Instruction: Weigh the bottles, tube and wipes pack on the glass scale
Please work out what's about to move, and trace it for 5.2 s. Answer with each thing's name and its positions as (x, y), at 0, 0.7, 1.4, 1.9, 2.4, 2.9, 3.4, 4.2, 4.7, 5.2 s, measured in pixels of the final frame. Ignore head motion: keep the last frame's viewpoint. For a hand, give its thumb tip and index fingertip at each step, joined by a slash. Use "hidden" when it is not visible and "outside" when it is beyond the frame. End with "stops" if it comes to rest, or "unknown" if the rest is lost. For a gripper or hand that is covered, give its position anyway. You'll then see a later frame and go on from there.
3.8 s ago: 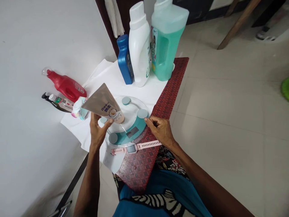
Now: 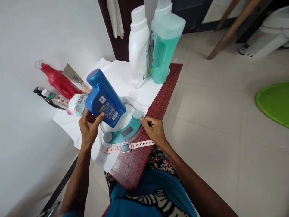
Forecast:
blue bottle: (105, 100) (109, 102) (50, 124) (52, 108) stops
white detergent bottle: (139, 49) (139, 49) (139, 49) (139, 49) (139, 49) (140, 46) (124, 50) (95, 100) (95, 98) (67, 108)
left hand: (105, 113)/(99, 110) (113, 120)/(99, 110) (56, 126)/(48, 131) (61, 109)/(53, 117) (91, 89)/(72, 85) (142, 46)/(137, 61) (117, 53)/(111, 72) (84, 115)/(91, 122) (87, 125)/(91, 123) (65, 118)/(68, 134)

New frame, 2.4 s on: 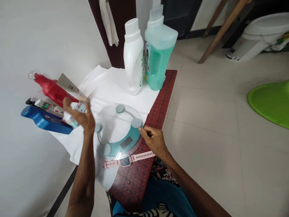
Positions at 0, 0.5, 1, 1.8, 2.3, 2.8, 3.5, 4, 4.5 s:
white detergent bottle: (134, 59) (134, 56) (118, 62) (90, 114) (89, 112) (59, 125) (51, 125) (44, 123) (44, 123)
green liquid bottle: (158, 51) (158, 51) (158, 51) (158, 51) (158, 51) (158, 51) (158, 51) (158, 51) (159, 45)
left hand: (86, 100)/(66, 98) (136, 57)/(132, 70) (111, 67)/(106, 84) (77, 134)/(86, 138) (82, 143)/(87, 138) (56, 137)/(61, 153) (47, 128)/(52, 140) (92, 111)/(75, 111) (181, 40)/(170, 56)

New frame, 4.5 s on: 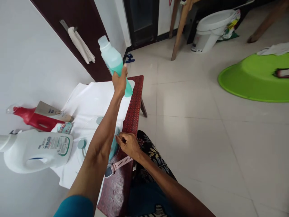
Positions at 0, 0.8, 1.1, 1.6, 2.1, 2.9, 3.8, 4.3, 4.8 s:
green liquid bottle: (115, 65) (77, 97) (56, 132) (65, 134) (68, 132) (57, 113) (63, 117) (63, 117) (66, 117)
left hand: (126, 61)/(124, 72) (53, 114)/(65, 129) (35, 152)/(41, 166) (45, 155)/(54, 164) (43, 163)/(63, 159) (32, 119)/(49, 125) (67, 143)/(70, 143) (72, 145)/(78, 149) (75, 143)/(79, 151)
right hand: (113, 136)/(123, 143) (114, 136)/(123, 144) (114, 137)/(123, 144) (113, 137)/(124, 145) (114, 138)/(124, 146) (114, 136)/(124, 145) (112, 140)/(123, 147) (55, 138)/(64, 132) (48, 124)/(60, 128)

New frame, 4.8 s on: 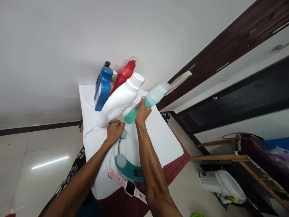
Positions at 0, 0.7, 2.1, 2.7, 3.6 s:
green liquid bottle: (147, 104) (171, 108) (174, 147) (173, 143) (221, 153)
right hand: (147, 97)/(140, 105) (209, 111)/(180, 126) (195, 178)/(171, 169) (210, 190)/(189, 172) (240, 162)/(224, 175)

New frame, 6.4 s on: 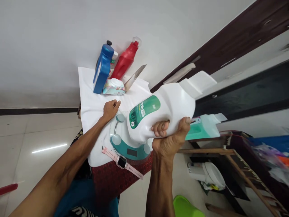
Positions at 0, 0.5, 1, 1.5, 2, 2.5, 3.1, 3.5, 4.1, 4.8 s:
beige tube: (134, 78) (134, 78) (134, 78) (134, 78) (134, 78) (134, 78) (134, 78) (139, 82) (159, 124) (158, 122)
white detergent bottle: (165, 110) (163, 118) (162, 118) (186, 111) (188, 111) (185, 112) stops
right hand: (191, 115)/(165, 131) (186, 131)/(161, 142) (176, 132)/(157, 135) (199, 117)/(184, 131) (194, 110)/(187, 117) (187, 111)/(187, 117) (129, 72)/(141, 73) (133, 77)/(142, 78) (145, 126)/(152, 119) (136, 127)/(139, 130)

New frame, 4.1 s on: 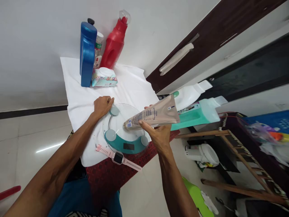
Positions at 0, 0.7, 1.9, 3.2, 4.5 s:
beige tube: (154, 115) (153, 113) (161, 90) stops
wet wipes pack: (104, 78) (104, 78) (104, 78) (129, 102) (160, 123)
right hand: (138, 118)/(146, 110) (130, 121)/(134, 123) (150, 92)/(159, 93) (130, 109)/(134, 96) (158, 129)/(167, 119)

